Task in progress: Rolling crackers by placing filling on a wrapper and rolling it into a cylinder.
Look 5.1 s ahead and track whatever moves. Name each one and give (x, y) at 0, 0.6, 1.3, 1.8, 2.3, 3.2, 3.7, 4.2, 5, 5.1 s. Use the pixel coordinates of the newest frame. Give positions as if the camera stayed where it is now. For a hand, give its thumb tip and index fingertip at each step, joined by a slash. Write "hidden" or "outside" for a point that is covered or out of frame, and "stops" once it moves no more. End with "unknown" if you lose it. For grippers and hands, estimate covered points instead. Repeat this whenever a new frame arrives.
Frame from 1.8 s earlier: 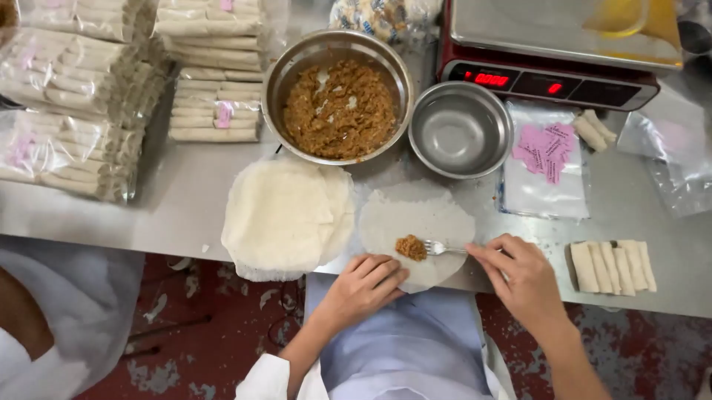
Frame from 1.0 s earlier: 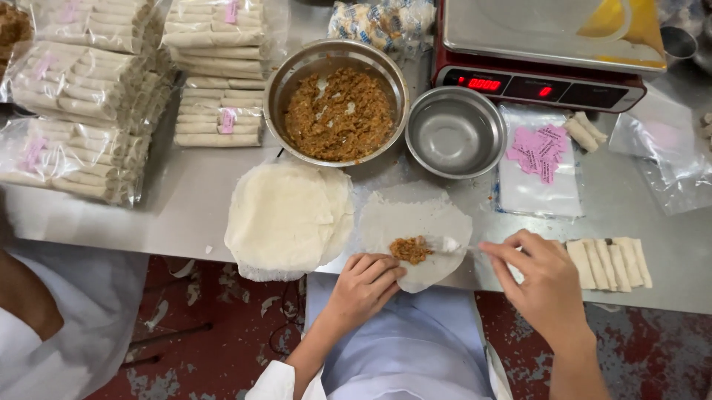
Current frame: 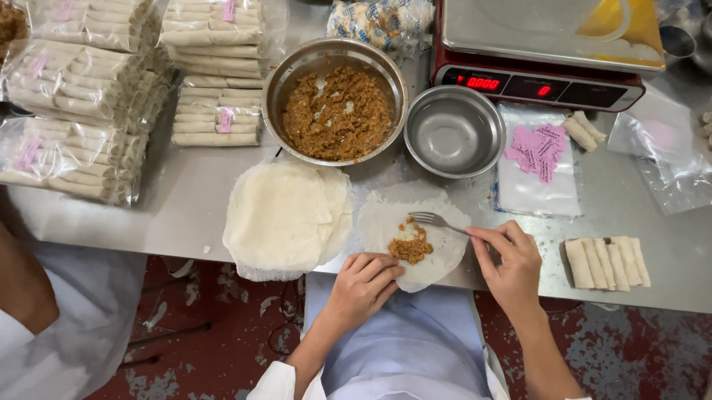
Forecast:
metal fork: (453, 228) (447, 238) (377, 139) (383, 133) stops
thin pale pastry wrapper: (413, 234) (412, 235) (414, 233) (410, 218) (413, 226) (414, 227) (416, 227) (413, 221) (411, 210) (409, 209)
left hand: (397, 277)/(401, 272) (397, 278)/(401, 271) (405, 269)/(402, 269) (401, 234)/(402, 229) (403, 254)/(400, 245) (384, 262)/(389, 238) (399, 240)/(404, 238) (411, 251)/(407, 238) (413, 227)/(407, 215) (407, 231)/(401, 214)
right hand: (475, 236)/(468, 229) (465, 243)/(459, 235) (388, 138)/(377, 138) (416, 239)/(410, 222) (411, 253)/(411, 238) (429, 269)/(434, 230) (433, 245)/(432, 232) (418, 244)/(412, 237) (415, 225)/(416, 219) (416, 221)/(418, 216)

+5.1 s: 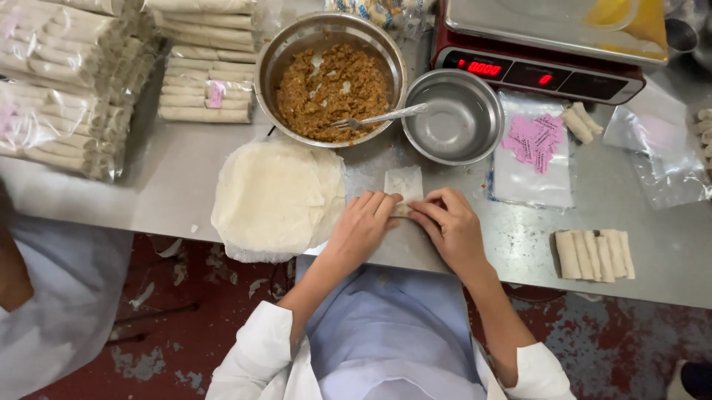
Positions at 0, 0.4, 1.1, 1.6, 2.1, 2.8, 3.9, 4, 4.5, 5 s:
thin pale pastry wrapper: (404, 199) (404, 198) (408, 186) (408, 192) (411, 263) (566, 259) (552, 257) stops
thin pale pastry wrapper: hidden hidden hidden hidden hidden hidden (285, 198) (285, 198) (288, 197) (388, 242)
left hand: (401, 222)/(396, 203) (392, 198)/(394, 198) (398, 190)/(396, 187) (397, 192)/(401, 183) (400, 265)/(408, 247) (326, 239)/(329, 224) (273, 177)/(263, 181) (270, 178)/(260, 185) (279, 182)/(279, 180) (399, 201)/(395, 183)
right hand: (411, 211)/(413, 206) (418, 200)/(413, 199) (419, 187)/(416, 186) (418, 191)/(418, 187) (413, 268)/(412, 255) (554, 268)/(546, 247) (435, 273)/(426, 261) (407, 266)/(397, 257) (342, 239)/(347, 188) (419, 230)/(428, 207)

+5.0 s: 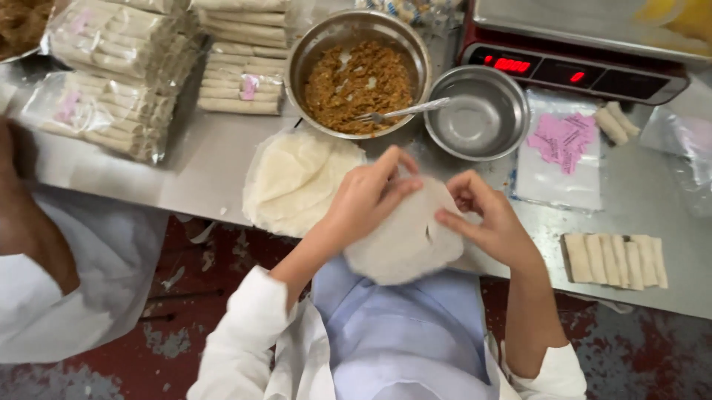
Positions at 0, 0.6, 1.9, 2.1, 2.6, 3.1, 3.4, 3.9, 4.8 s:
metal fork: (404, 111) (404, 111) (404, 111) (404, 111) (398, 116) (407, 72) (396, 90) (412, 125) (463, 231)
thin pale pastry wrapper: (404, 230) (420, 219) (411, 219) (409, 218) (420, 219) stops
left hand: (416, 187)/(413, 169) (412, 266)/(416, 259) (397, 221)/(395, 186) (397, 220)/(394, 188) (400, 195)/(394, 174) (396, 193)/(394, 170) (397, 196)/(394, 178) (393, 192)/(395, 184) (395, 255)/(396, 252)
right hand: (436, 219)/(445, 197) (464, 205)/(469, 177) (404, 205)/(418, 165) (406, 196)/(423, 163) (405, 121)/(412, 112) (412, 66)/(416, 81) (398, 90)/(404, 96) (429, 130)/(432, 126) (496, 246)/(479, 230)

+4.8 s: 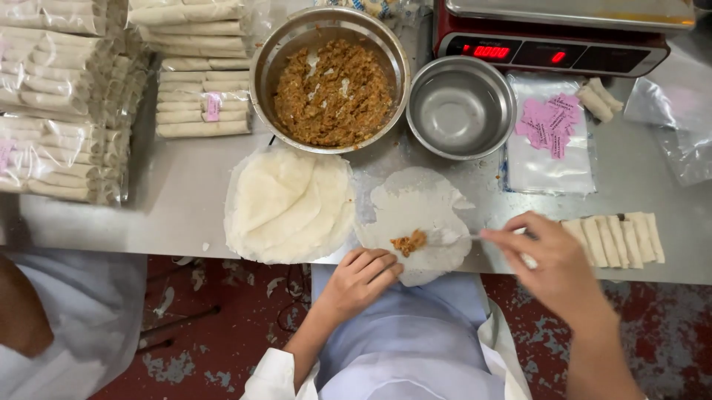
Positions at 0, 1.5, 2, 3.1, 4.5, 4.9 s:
metal fork: (465, 237) (421, 119) (379, 102) (462, 242) (380, 120) (380, 120)
thin pale pastry wrapper: (416, 226) (416, 226) (419, 226) (417, 227) (417, 211) (418, 213)
left hand: (399, 270)/(398, 267) (396, 271)/(398, 269) (400, 267)/(399, 268) (398, 274)/(402, 268) (406, 231)/(407, 226) (413, 246)/(408, 237)
right hand: (500, 247)/(482, 234) (442, 121)/(442, 120) (380, 97)/(382, 101) (497, 252)/(479, 241) (423, 244)/(422, 227) (424, 248)/(422, 240)

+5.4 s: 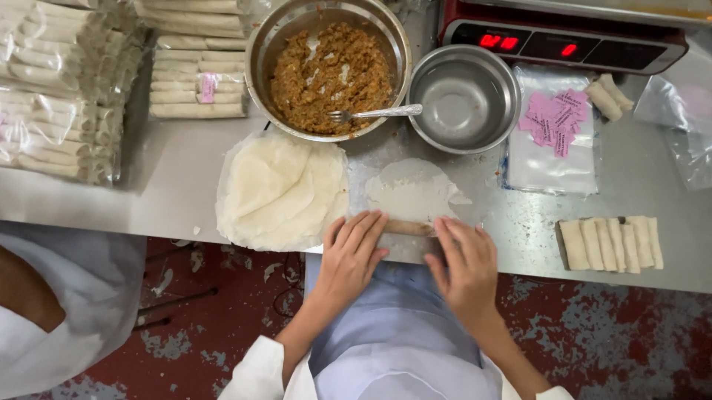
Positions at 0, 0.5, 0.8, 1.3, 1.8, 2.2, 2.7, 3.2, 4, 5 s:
thin pale pastry wrapper: (412, 208) (409, 207) (410, 208) (406, 202) (404, 203) (396, 203) (399, 203) (407, 197) (397, 202) (408, 201)
left hand: (389, 248)/(386, 215) (367, 227)/(366, 215) (394, 224)/(395, 225) (401, 231)/(403, 226) (395, 233)/(402, 225) (385, 230)/(384, 207) (373, 198)/(374, 199) (399, 199)/(404, 191) (395, 233)/(387, 220) (371, 195)/(370, 185)
right hand: (425, 254)/(436, 223) (453, 236)/(446, 220) (436, 235)/(429, 223) (410, 232)/(407, 225) (420, 202)/(424, 199) (426, 189)/(421, 182) (423, 193)/(422, 195) (407, 209)/(415, 184) (404, 227)/(401, 223) (407, 236)/(412, 230)

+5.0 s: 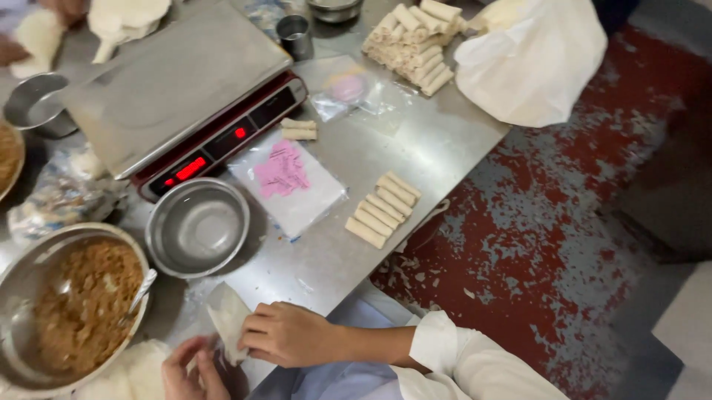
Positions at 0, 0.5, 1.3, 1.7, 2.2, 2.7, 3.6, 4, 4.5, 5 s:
thin pale pastry wrapper: (230, 324) (229, 337) (224, 326) (218, 323) (215, 312) (230, 318) (291, 378) (346, 259) (347, 252) (341, 259)
left hand: (199, 350)/(196, 341) (239, 357)/(226, 346) (235, 338)/(225, 331) (215, 325)/(215, 322) (206, 323)/(209, 314) (236, 317)/(230, 307) (285, 385)/(282, 369) (317, 368)/(311, 346) (305, 378)/(306, 360) outside
right hand: (245, 353)/(245, 345) (237, 351)/(228, 342) (234, 340)/(223, 329) (223, 318)/(220, 314) (222, 306)/(220, 302) (230, 325)/(238, 315) (304, 377)/(287, 369) (350, 264)/(348, 254) (347, 288)/(334, 252) (332, 275)/(323, 279)

